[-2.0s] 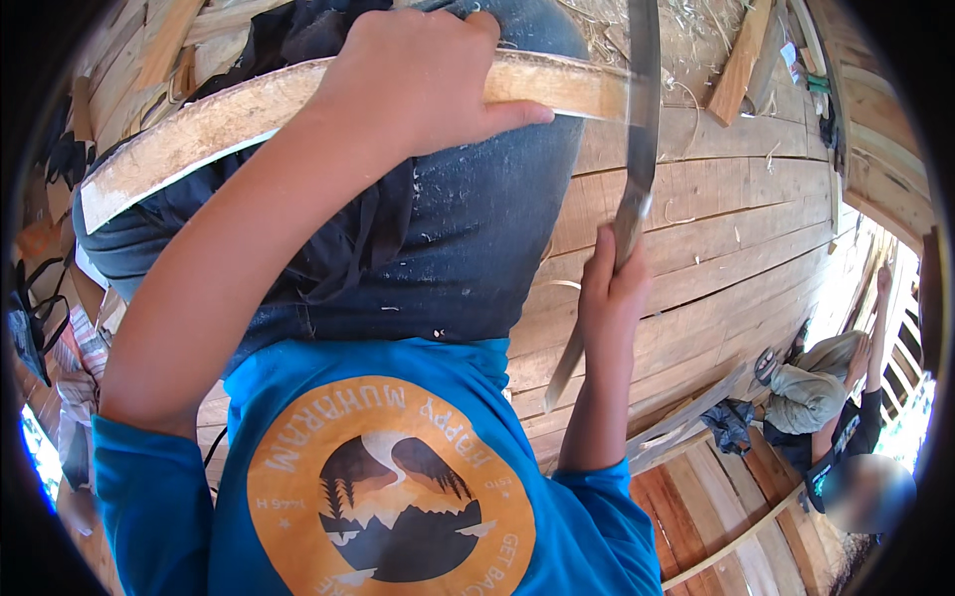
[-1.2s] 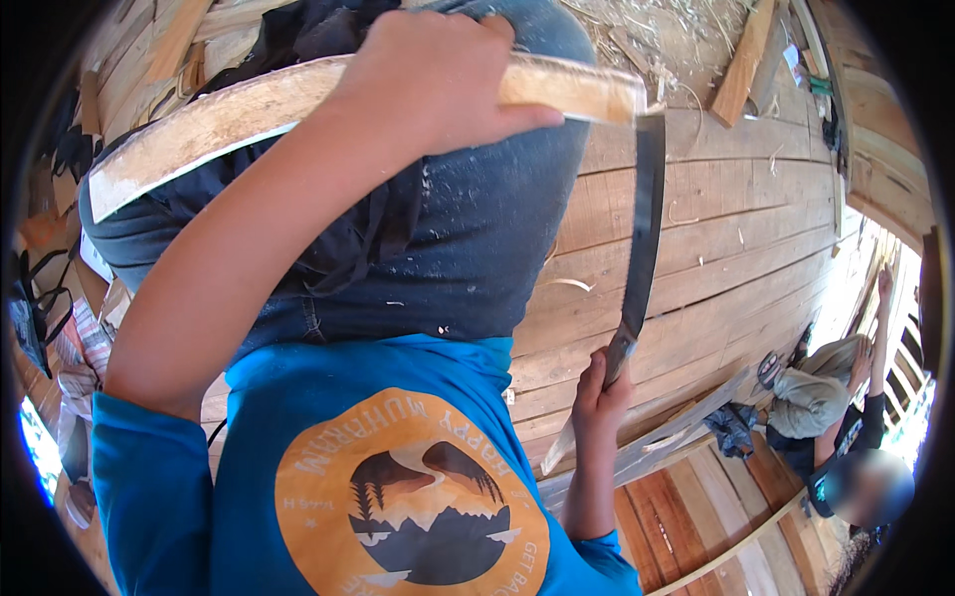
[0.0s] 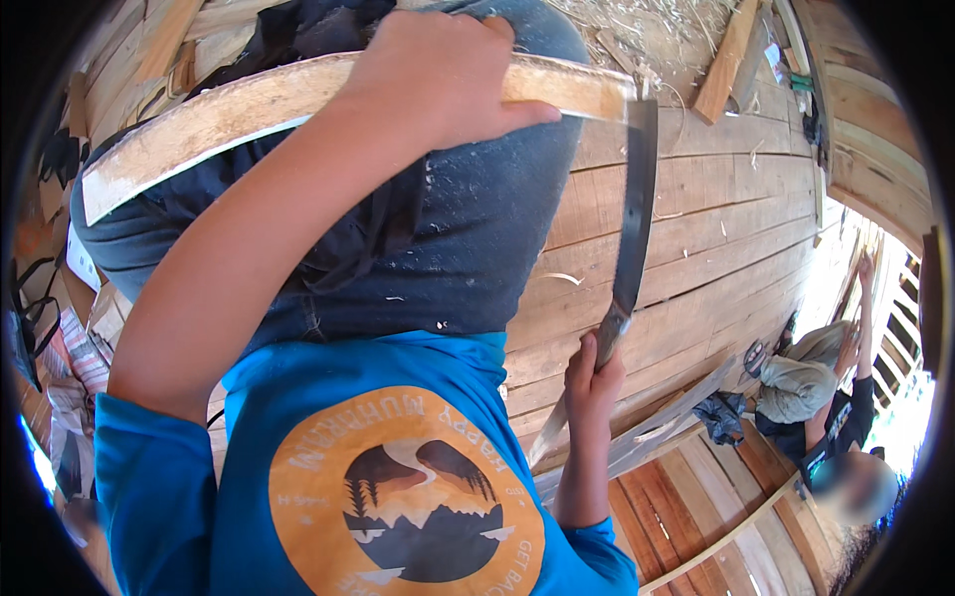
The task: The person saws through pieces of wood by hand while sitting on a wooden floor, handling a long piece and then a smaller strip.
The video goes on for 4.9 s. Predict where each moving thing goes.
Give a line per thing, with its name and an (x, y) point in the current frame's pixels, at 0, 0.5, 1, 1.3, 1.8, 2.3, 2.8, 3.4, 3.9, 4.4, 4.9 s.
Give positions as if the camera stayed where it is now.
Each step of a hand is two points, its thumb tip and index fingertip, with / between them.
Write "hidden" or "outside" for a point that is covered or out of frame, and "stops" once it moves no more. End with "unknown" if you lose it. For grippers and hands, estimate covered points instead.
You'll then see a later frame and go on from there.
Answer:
hand saw with long wooden handle: (621, 310) (624, 302) (641, 212) (628, 277) (624, 305) (635, 254) (645, 173) (647, 165) (630, 274) (628, 305) (627, 288)
long pale wooden strip: (355, 85) (346, 83) (339, 87) (335, 88) (339, 89) (341, 84) stops
right hand: (584, 331)/(579, 326) (593, 321)/(588, 321) (606, 257)/(598, 266) (595, 308)/(585, 313) (589, 321)/(580, 330) (599, 281)/(590, 297) (608, 221)/(599, 237) (610, 212)/(600, 229) (598, 298)/(590, 305) (592, 329)/(584, 333) (593, 309)/(587, 314)

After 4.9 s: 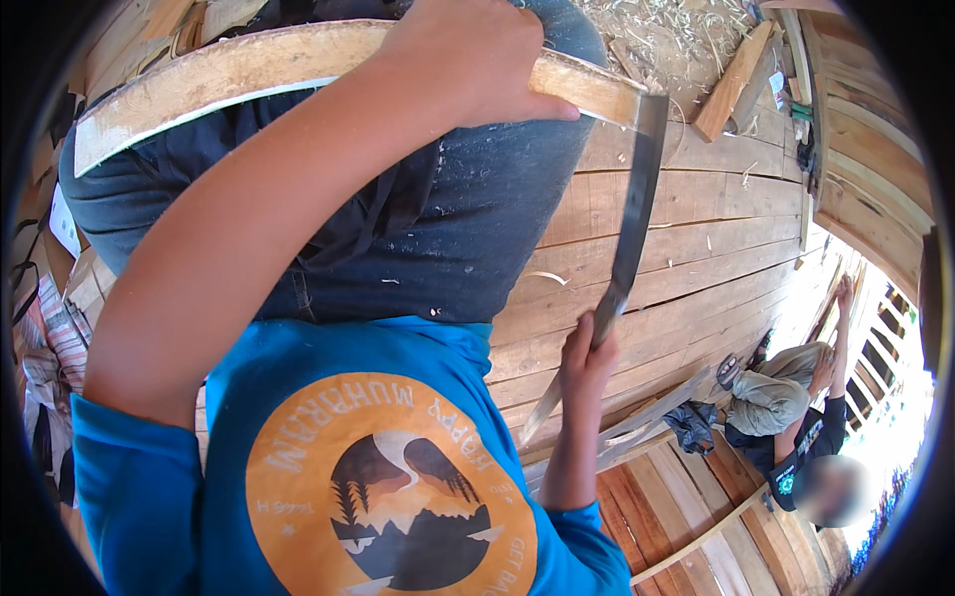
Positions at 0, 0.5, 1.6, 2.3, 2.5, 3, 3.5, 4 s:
hand saw with long wooden handle: (618, 291) (645, 202) (657, 162) (649, 178) (649, 173) (622, 278) (616, 284) (641, 188)
right hand: (583, 308)/(576, 313) (605, 238)/(592, 253) (603, 224)/(592, 235) (597, 213)/(581, 223) (629, 211)/(595, 223) (620, 313)/(576, 333) (611, 320)/(575, 333) (641, 225)/(598, 257)

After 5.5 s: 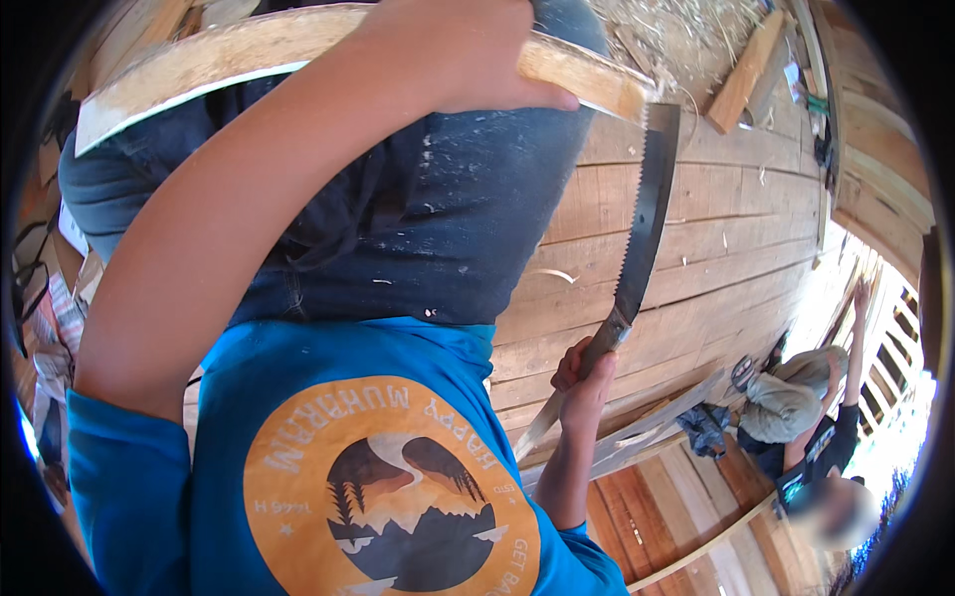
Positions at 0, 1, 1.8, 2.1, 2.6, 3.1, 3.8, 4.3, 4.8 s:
hand saw with long wooden handle: (619, 319) (641, 166) (613, 306) (643, 199) (617, 281) (617, 306) (641, 196) (650, 162) (633, 228)
long pale wooden strip: (358, 37) (353, 41) (348, 39) (353, 36) (353, 43) (356, 40) (376, 44) (362, 42) (378, 41)
left hand: (558, 94)/(470, 33) (565, 96)/(494, 16) (563, 95)/(475, 35) (569, 93)/(474, 37) (558, 93)/(467, 34) (563, 90)/(473, 28) (548, 128)/(499, 30) (558, 96)/(465, 42) (564, 102)/(463, 30)
right hand: (613, 347)/(570, 364) (636, 204)/(598, 245) (610, 337)/(566, 358) (638, 234)/(597, 269) (608, 314)/(571, 336) (614, 335)/(573, 361) (631, 243)/(584, 279) (640, 200)/(594, 232) (630, 263)/(591, 292)

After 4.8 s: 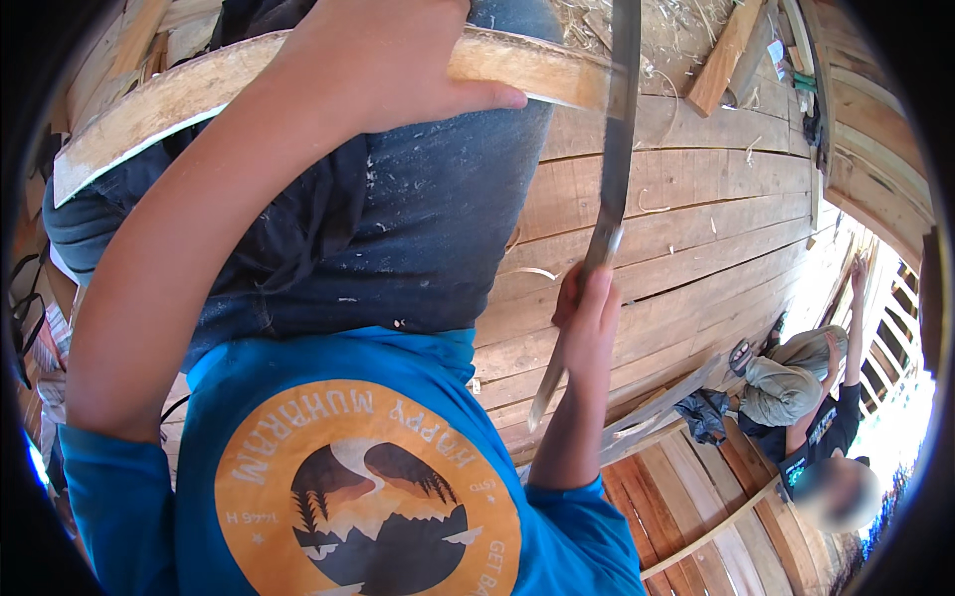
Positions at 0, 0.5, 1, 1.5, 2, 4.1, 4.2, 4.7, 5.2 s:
hand saw with long wooden handle: (609, 223) (593, 275) (597, 291) (619, 192) (628, 175) (627, 182) (626, 189) (621, 196) (621, 163)
long pale wooden strip: (321, 60) (314, 59) (314, 55) (308, 73) (304, 68) (319, 100) (313, 98) (318, 84) (324, 84)
left hand: (518, 101)/(409, 35) (511, 95)/(413, 35) (516, 85)/(412, 35) (521, 125)/(425, 53) (514, 109)/(421, 46) (535, 91)/outside (534, 88)/outside (551, 88)/outside (552, 90)/outside
right hand: (606, 261)/(569, 292) (588, 308)/(549, 330) (593, 319)/(556, 345) (615, 234)/(575, 277) (623, 227)/(580, 271) (626, 222)/(588, 260) (626, 233)/(588, 269) (618, 240)/(584, 276) (622, 212)/(588, 249)

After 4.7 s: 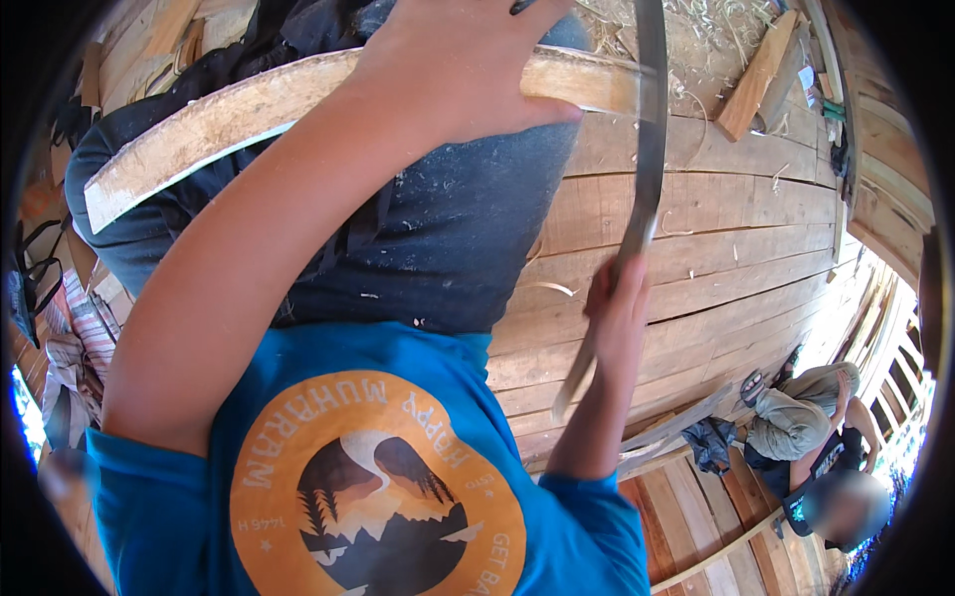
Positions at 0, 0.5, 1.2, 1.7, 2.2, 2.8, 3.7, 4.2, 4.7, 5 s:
hand saw with long wooden handle: (645, 216) (647, 183) (633, 282) (643, 233) (645, 209) (653, 208) (657, 197) (644, 222) (649, 179) (649, 184)
long pale wooden strip: (352, 83) (358, 83) (353, 87) (352, 83) (348, 83) (357, 91) (363, 94) (370, 75) (376, 111) (373, 106)
left hand: (581, 103)/outside (582, 105)/outside (574, 103)/outside (575, 103)/outside (576, 98)/outside (572, 89)/outside (571, 108)/outside (567, 120)/outside (565, 104)/outside (564, 107)/outside
right hand: (639, 260)/(602, 293) (644, 232)/(608, 267) (632, 302)/(595, 329) (638, 266)/(604, 296) (639, 248)/(604, 284) (652, 246)/(616, 286) (654, 237)/(615, 278) (642, 260)/(602, 290) (642, 212)/(605, 245) (648, 214)/(611, 249)

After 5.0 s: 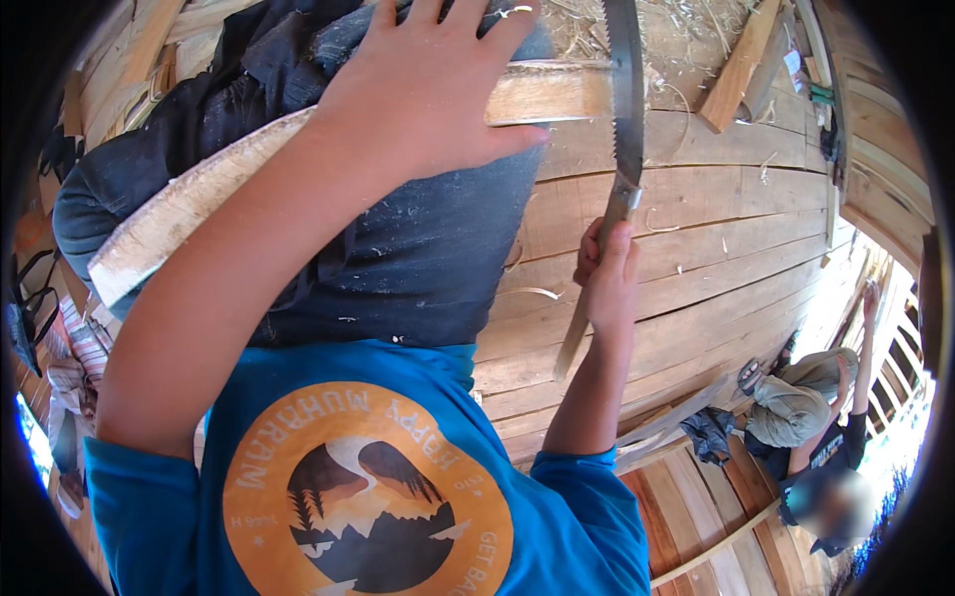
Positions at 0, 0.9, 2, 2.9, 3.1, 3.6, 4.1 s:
hand saw with long wooden handle: (627, 185) (615, 198) (563, 188) (558, 201) (564, 194) (592, 199) (588, 238)
long pale wooden strip: (331, 134) (282, 142) (236, 108) (247, 125) (253, 120) (272, 123) (292, 117)
left hand: (528, 115)/outside (221, 135)/(199, 124) (424, 133)/(492, 17) (421, 129)/(509, 76) (425, 129)/(514, 74) (463, 131)/(546, 70) (470, 127)/(539, 71)
right hand: (626, 217)/(590, 254) (603, 223)/(571, 262) (551, 227)/(537, 262) (547, 232)/(527, 274) (555, 224)/(535, 265) (584, 226)/(563, 269) (590, 269)/(556, 302)

